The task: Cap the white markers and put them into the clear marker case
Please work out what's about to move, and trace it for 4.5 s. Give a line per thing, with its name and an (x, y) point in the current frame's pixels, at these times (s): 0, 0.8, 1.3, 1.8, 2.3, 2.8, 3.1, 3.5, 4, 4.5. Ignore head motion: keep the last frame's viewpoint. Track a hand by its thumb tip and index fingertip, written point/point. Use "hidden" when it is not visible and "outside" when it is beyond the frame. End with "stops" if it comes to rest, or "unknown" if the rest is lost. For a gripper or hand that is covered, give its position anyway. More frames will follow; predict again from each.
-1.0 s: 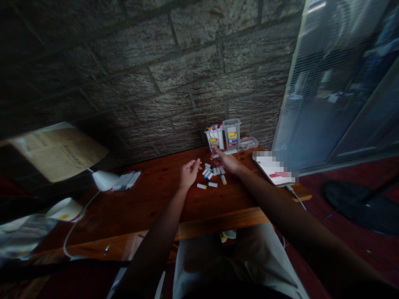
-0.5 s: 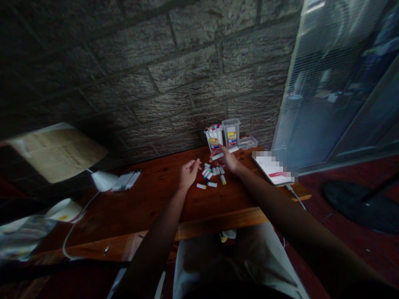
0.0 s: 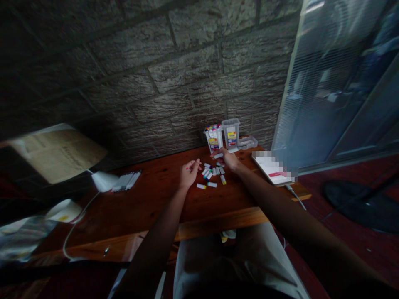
white marker: (226, 153) (228, 152) (227, 153) (227, 142) (212, 147) (219, 148) (216, 148) (211, 149) (212, 148) (220, 150)

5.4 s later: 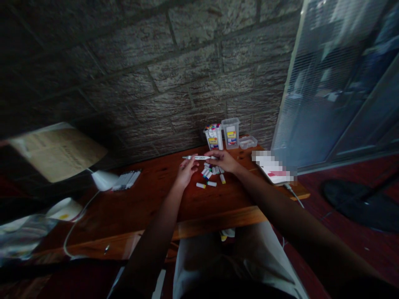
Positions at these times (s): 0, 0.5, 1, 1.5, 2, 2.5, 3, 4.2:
white marker: (198, 158) (198, 157) (190, 154) (191, 155) (193, 156) (190, 155) (194, 155) (196, 156)
left hand: (195, 157)/(197, 155) (195, 156)/(196, 155) (187, 154)/(189, 156) (188, 155)/(188, 153) (188, 156)/(189, 152) (187, 155)/(186, 151) (189, 156)/(191, 151) (187, 155)/(194, 151)
right hand: (206, 162)/(204, 156) (207, 162)/(206, 155) (209, 154)/(210, 150) (208, 160)/(206, 153) (206, 159)/(206, 155) (206, 157)/(207, 155) (206, 159)/(205, 156) (207, 157)/(205, 159)

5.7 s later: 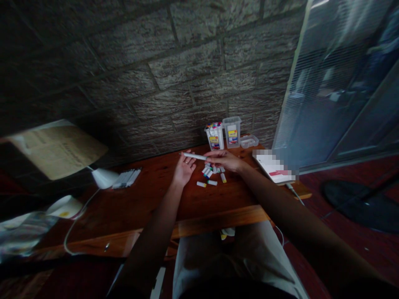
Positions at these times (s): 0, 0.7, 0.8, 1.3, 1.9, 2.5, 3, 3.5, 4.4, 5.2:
white marker: (196, 156) (195, 155) (195, 155) (195, 155) (195, 155) (195, 154) (197, 154) (205, 152) (212, 147) (223, 144)
white marker cap with green end: (203, 158) (203, 156) (203, 157) (205, 155) (205, 157) (204, 154) (210, 152) hidden hidden hidden
left hand: (183, 153)/(189, 151) (182, 152)/(188, 150) (182, 152)/(188, 150) (181, 152)/(187, 150) (180, 151)/(186, 150) (183, 151)/(188, 149) (188, 153)/(192, 151) (196, 155)/(199, 154) (188, 154)/(189, 157) (188, 155)/(189, 158)
right hand: (208, 160)/(203, 156) (209, 158)/(204, 154) (209, 159)/(204, 155) (210, 156)/(206, 152) (209, 157)/(206, 154) (208, 157)/(207, 154) (208, 156)/(208, 153) (207, 157)/(206, 158) (213, 148)/(211, 151) (219, 141)/(221, 153)

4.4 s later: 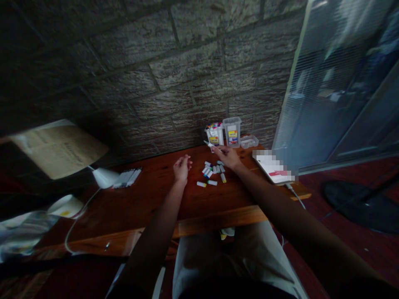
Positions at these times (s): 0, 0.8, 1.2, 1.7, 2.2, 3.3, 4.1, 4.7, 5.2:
white marker: (212, 147) (223, 145) (224, 144) (221, 146) (216, 146) hidden (218, 143) (220, 146) (220, 146)
right hand: (213, 148)/(211, 151) (220, 142)/(221, 153) (221, 140)/(217, 147) (217, 144)/(219, 154) (217, 143)/(215, 152) unknown

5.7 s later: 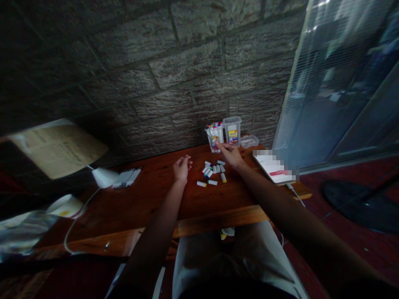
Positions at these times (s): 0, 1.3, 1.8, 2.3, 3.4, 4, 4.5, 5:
white marker: (221, 146) (216, 150) (215, 150) (216, 152) (216, 154) (216, 153) (218, 149) (216, 149)
left hand: (189, 154)/(190, 158) (204, 161)/(205, 160) (205, 162)/(205, 160) (204, 162)/(204, 159) (206, 164)/(203, 160) (206, 164)/(205, 161) stops
right hand: (217, 143)/(215, 151) (210, 155)/(211, 153) (210, 156)/(209, 151) (209, 157)/(209, 153) (209, 155)/(210, 153) (208, 160)/(209, 155) (211, 151)/(213, 152) (211, 150)/(212, 154)

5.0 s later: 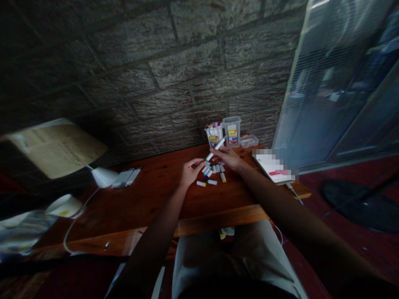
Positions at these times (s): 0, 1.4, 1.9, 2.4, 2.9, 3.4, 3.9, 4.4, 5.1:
left hand: (206, 163)/(206, 161) (208, 165)/(205, 159) (206, 163)/(204, 159) (204, 160)/(203, 160) (202, 159)/(202, 159) stops

